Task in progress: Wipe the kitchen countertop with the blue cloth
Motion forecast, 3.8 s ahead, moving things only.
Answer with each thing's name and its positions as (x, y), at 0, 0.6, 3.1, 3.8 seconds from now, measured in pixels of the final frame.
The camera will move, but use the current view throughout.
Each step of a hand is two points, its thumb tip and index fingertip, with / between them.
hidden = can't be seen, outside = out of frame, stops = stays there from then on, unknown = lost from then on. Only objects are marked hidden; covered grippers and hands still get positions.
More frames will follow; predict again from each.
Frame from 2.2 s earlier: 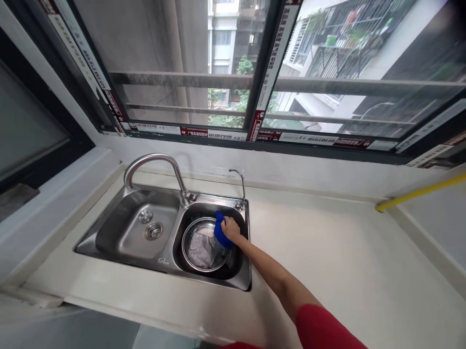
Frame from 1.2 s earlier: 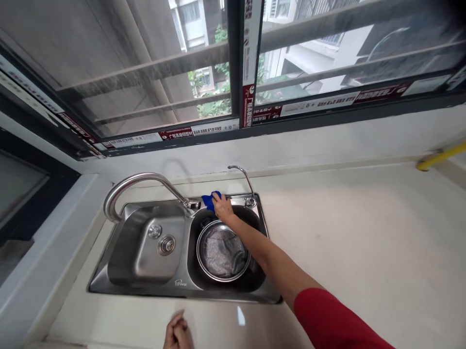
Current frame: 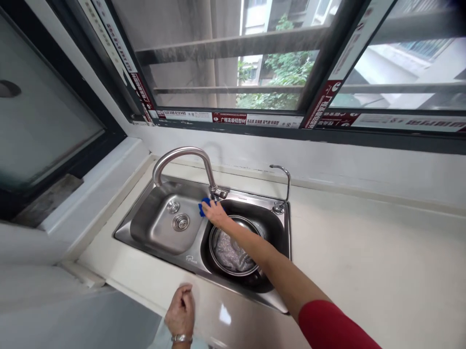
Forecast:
blue cloth: (205, 207) (207, 203) (178, 286) (276, 340)
left hand: (183, 293)/(187, 289) (183, 294)/(188, 289) outside (148, 342)/(158, 319)
right hand: (206, 213)/(199, 209) (211, 210)/(202, 206) (184, 287)/(176, 276) outside/(274, 332)

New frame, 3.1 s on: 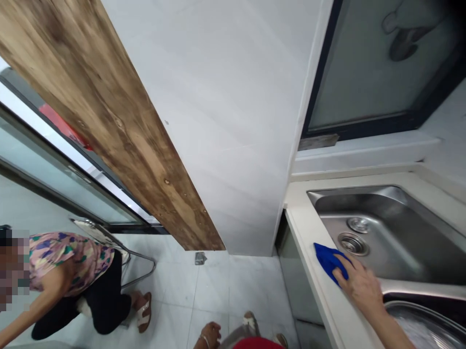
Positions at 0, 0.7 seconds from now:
blue cloth: (332, 263) outside
left hand: (225, 324)/(224, 331) (312, 255)/(314, 255)
right hand: (339, 270)/(336, 256) outside

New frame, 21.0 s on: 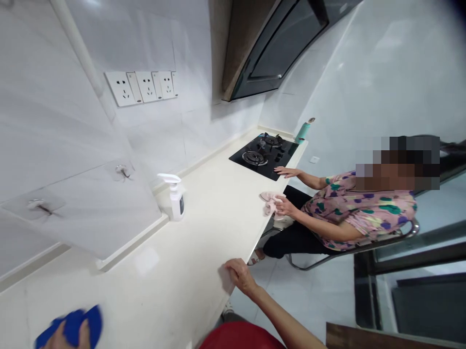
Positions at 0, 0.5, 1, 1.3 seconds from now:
blue cloth: hidden (154, 315) (197, 236) (211, 260)
right hand: (232, 269)/(224, 270) (229, 262)/(223, 265) (230, 261)/(226, 262) (234, 257)/(227, 256)

